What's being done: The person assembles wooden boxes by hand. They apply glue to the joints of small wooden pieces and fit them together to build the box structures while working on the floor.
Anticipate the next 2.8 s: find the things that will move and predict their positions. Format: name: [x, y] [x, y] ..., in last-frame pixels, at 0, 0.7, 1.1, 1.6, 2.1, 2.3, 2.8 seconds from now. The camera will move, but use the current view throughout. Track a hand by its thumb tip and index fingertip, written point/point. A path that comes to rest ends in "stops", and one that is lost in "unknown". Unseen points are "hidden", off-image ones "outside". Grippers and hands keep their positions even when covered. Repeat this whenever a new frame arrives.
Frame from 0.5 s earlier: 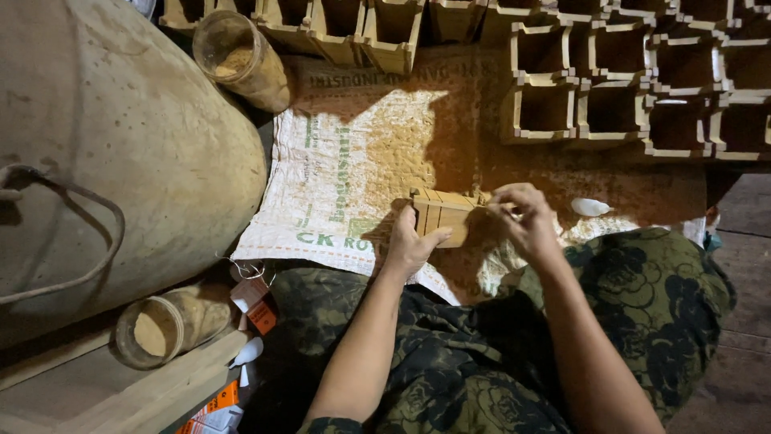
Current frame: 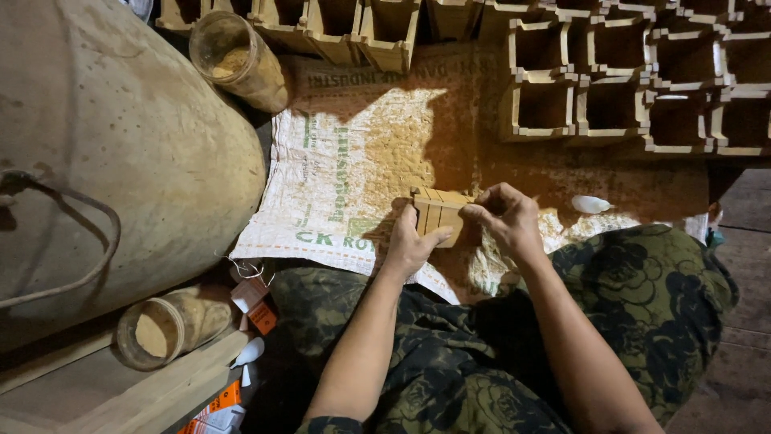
right hand: [462, 211]/[476, 203] [460, 213]/[470, 197] [483, 193]/[489, 183] [508, 207]/[512, 205] [480, 197]/[484, 200] [455, 208]/[455, 200] [438, 233]/[440, 203]

